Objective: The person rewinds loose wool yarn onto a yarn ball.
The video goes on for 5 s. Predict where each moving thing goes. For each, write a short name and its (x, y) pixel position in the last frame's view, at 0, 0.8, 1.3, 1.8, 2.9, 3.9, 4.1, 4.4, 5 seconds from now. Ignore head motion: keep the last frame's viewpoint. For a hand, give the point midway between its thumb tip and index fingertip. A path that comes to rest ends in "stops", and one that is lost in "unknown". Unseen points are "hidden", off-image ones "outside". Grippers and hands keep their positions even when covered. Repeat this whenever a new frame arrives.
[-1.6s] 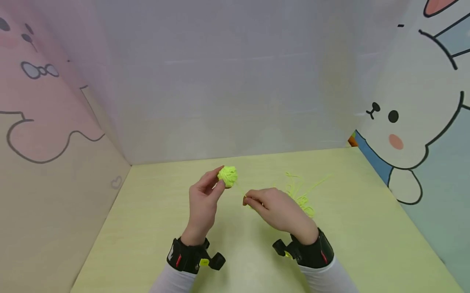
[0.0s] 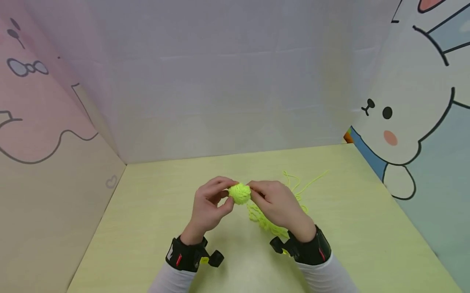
neon yellow yarn ball: (239, 194) (235, 184) (247, 203) (236, 182) (233, 179) (247, 194) (241, 187) (229, 176) (245, 188)
loose neon yellow yarn: (267, 220) (268, 225) (273, 221) (294, 204) (292, 203) (273, 223) (272, 223) (295, 205) (278, 228)
left hand: (236, 192) (232, 185) (242, 204) (232, 183) (231, 178) (244, 193) (238, 186) (226, 176) (244, 186)
right hand: (245, 194) (247, 200) (253, 186) (240, 201) (237, 215) (250, 185) (246, 187) (238, 206) (250, 193)

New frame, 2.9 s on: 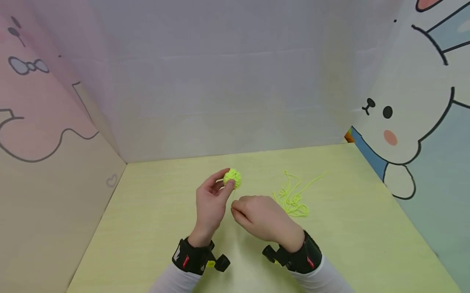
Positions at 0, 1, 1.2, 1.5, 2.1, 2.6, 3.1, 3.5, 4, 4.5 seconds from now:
neon yellow yarn ball: (232, 178) (246, 193) (240, 186) (228, 175) (244, 187) (249, 197) (236, 179) (235, 177) (242, 186) (252, 197)
loose neon yellow yarn: (292, 202) (272, 222) (271, 222) (295, 204) (277, 227) (279, 223) (299, 205) (296, 202) (276, 226) (278, 223)
left hand: (231, 177) (244, 192) (238, 185) (225, 174) (244, 185) (246, 192) (232, 177) (232, 176) (241, 184) (248, 192)
right hand: (236, 214) (249, 184) (246, 186) (237, 204) (250, 192) (252, 185) (241, 201) (239, 206) (247, 190) (251, 184)

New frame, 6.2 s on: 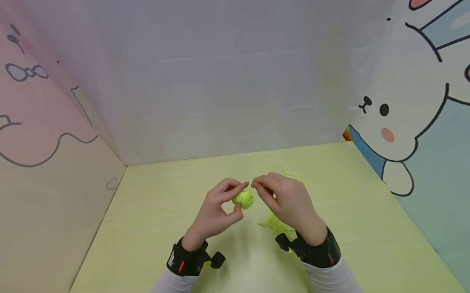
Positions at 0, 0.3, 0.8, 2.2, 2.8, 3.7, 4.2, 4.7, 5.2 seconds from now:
neon yellow yarn ball: (244, 199) (244, 203) (238, 195) (239, 190) (243, 197) (228, 178) (221, 174) (239, 190) (243, 201)
loose neon yellow yarn: (277, 223) (276, 222) (276, 227) (274, 225) (274, 223) (293, 201) (295, 202) (277, 226) (277, 223)
left hand: (243, 195) (243, 198) (237, 192) (240, 190) (242, 197) (225, 177) (219, 174) (239, 189) (243, 199)
right hand: (254, 187) (251, 187) (247, 196) (249, 191) (251, 186) (237, 202) (241, 208) (253, 189) (255, 186)

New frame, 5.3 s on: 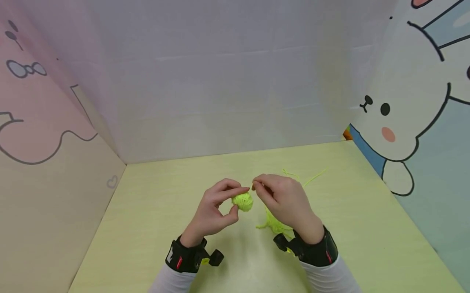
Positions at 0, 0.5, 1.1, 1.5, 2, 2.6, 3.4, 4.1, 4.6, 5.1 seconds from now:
neon yellow yarn ball: (242, 201) (237, 187) (225, 173) (239, 180) (253, 196) (246, 195) (225, 175) (246, 199) (249, 212) (219, 177)
loose neon yellow yarn: (276, 223) (296, 201) (292, 200) (298, 204) (275, 223) (275, 222) (295, 200) (276, 221) (277, 220) (291, 201)
left hand: (242, 199) (235, 185) (222, 173) (237, 179) (248, 194) (239, 189) (222, 175) (243, 197) (247, 206) (216, 175)
right hand: (253, 187) (243, 199) (234, 211) (243, 202) (252, 186) (246, 192) (242, 209) (260, 181) (258, 176) (237, 201)

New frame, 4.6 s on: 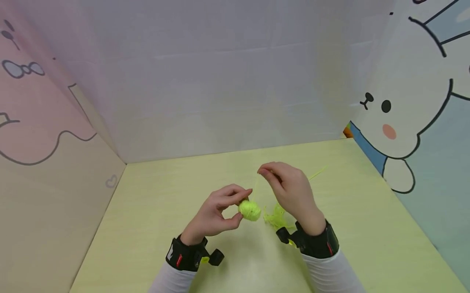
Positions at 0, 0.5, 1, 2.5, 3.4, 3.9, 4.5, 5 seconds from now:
neon yellow yarn ball: (250, 210) (220, 175) (214, 171) (237, 199) (221, 172) (239, 192) (235, 190) (225, 173)
loose neon yellow yarn: (278, 218) (292, 199) (292, 199) (276, 218) (294, 198) (276, 224) (277, 224) (291, 198)
left hand: (247, 204) (216, 173) (210, 170) (234, 192) (219, 171) (238, 191) (232, 187) (223, 171)
right hand: (258, 174) (238, 199) (240, 203) (253, 180) (239, 203) (248, 185) (242, 190) (230, 207)

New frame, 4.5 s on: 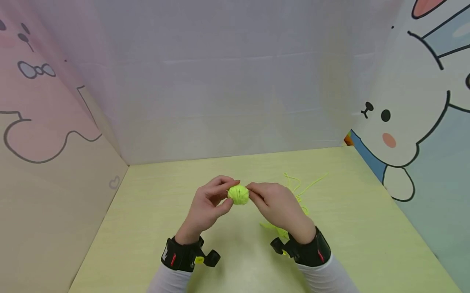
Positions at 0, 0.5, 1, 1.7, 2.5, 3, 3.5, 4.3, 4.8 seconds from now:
neon yellow yarn ball: (239, 195) (229, 177) (236, 185) (249, 209) (237, 189) (229, 182) (238, 190) (236, 186) (222, 174)
loose neon yellow yarn: (279, 229) (293, 203) (298, 196) (283, 226) (295, 203) (293, 204) (282, 234) (297, 204) (293, 204)
left hand: (236, 192) (227, 176) (235, 185) (247, 205) (236, 188) (228, 180) (238, 188) (233, 183) (219, 174)
right hand: (246, 195) (234, 211) (249, 198) (255, 188) (241, 205) (236, 212) (248, 191) (244, 197) (239, 216)

